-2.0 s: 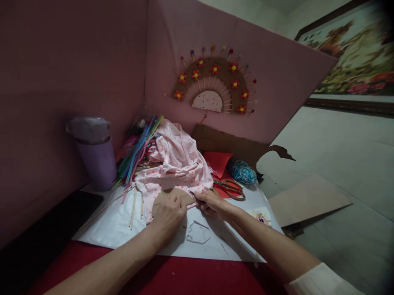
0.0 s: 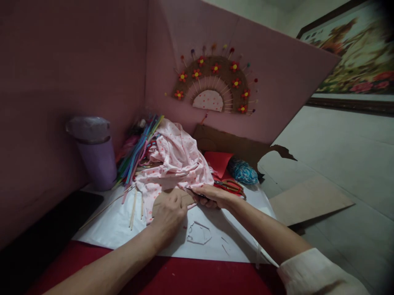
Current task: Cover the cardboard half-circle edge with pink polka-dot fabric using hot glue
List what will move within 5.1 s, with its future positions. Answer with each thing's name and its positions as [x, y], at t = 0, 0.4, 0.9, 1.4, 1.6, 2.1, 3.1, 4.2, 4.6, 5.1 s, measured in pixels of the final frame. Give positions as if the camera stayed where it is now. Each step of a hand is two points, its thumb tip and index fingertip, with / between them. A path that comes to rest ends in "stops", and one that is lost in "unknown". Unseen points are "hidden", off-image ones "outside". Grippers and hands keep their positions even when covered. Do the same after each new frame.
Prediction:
small black thread snips: [198, 194] [197, 193] [195, 192] [194, 192] [195, 192] [194, 192] [194, 193] [189, 189] stops
right hand: [191, 188]/[197, 200] [191, 187]/[197, 199] [189, 187]/[196, 196] [188, 188]/[195, 196] [188, 188]/[195, 196] [189, 189]/[196, 197] [187, 189]/[196, 197] [183, 187]/[192, 195] stops

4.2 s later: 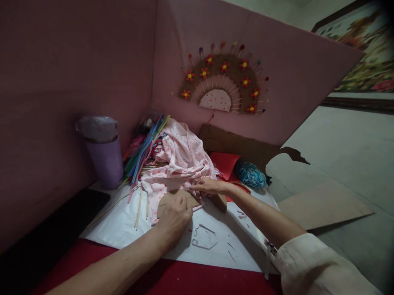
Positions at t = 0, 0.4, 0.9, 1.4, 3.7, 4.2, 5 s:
small black thread snips: [195, 190] [194, 191] [193, 191] [191, 190] hidden [206, 187] [205, 190]

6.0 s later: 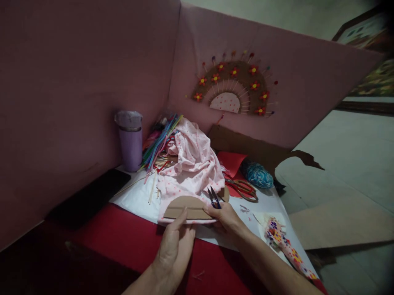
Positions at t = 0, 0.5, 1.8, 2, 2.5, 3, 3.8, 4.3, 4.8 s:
brown cardboard half-circle: [188, 208] [186, 206] [187, 209] [186, 210] [186, 214] [184, 215] [174, 219] [168, 221] [169, 224]
small black thread snips: [214, 199] [215, 199] [218, 209] [217, 208] [216, 211] [216, 213] [204, 207] [202, 211] [195, 206]
left hand: [188, 208]/[188, 197] [185, 206]/[183, 196] [187, 209]/[183, 198] [188, 211]/[183, 199] [186, 210]/[182, 199] [184, 209]/[181, 199] [173, 214]/[169, 203] [167, 215]/[164, 204] [166, 217]/[164, 207]
right hand: [202, 206]/[210, 212] [202, 205]/[204, 208] [206, 208]/[206, 214] [205, 209]/[204, 214] [204, 213]/[203, 217] [204, 213]/[207, 221] [200, 196]/[204, 216] [195, 198]/[201, 220] [189, 199]/[198, 213]

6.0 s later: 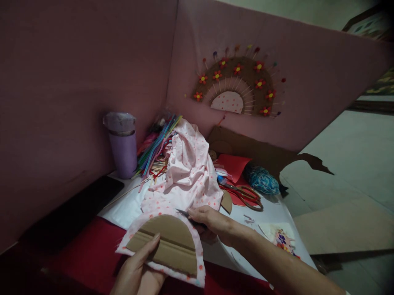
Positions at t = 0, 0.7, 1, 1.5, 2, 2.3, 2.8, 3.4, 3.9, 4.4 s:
brown cardboard half-circle: [166, 243] [181, 220] [186, 201] [190, 187] [189, 194] [186, 195] [186, 200] [185, 202] [185, 204] [186, 206]
small black thread snips: [190, 216] [205, 202] [210, 192] [216, 190] [214, 195] [211, 196] stops
pink polka-dot fabric: [185, 183] [191, 173] [194, 162] [196, 156] [195, 158] [194, 159] [196, 160] stops
left hand: [162, 236]/[157, 219] [177, 210]/[176, 197] [183, 190]/[186, 180] [189, 176]/[194, 170] [190, 184]/[194, 179] [187, 185]/[190, 184] [189, 191]/[191, 189] [186, 192]/[190, 190] [186, 194]/[191, 191] [189, 197]/[191, 195]
right hand: [184, 208]/[197, 225] [201, 195]/[209, 210] [209, 183]/[211, 199] [219, 180]/[216, 196] [219, 184]/[210, 199] [215, 188]/[208, 202] [213, 190]/[207, 206] [214, 191]/[208, 209] stops

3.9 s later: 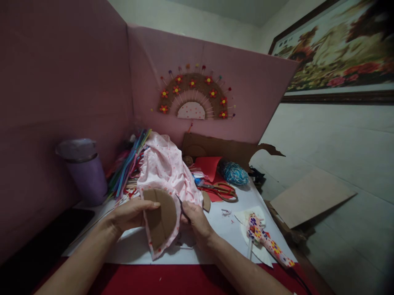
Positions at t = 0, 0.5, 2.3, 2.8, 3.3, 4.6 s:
brown cardboard half-circle: [160, 217] [161, 219] [161, 221] [161, 221] [161, 222] [162, 225]
left hand: [160, 206]/[166, 202] [161, 209]/[165, 206] [162, 213]/[166, 209] [162, 213]/[166, 209] stops

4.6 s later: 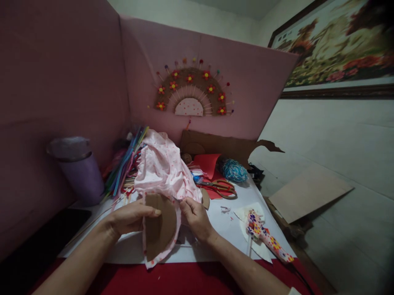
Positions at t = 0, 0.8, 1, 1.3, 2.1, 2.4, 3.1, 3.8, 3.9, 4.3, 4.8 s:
left hand: [160, 215]/[167, 207] [161, 216]/[167, 209] [161, 214]/[167, 208] [161, 217]/[168, 210] [163, 220]/[169, 212] [162, 220]/[168, 212] [164, 222]/[170, 215] stops

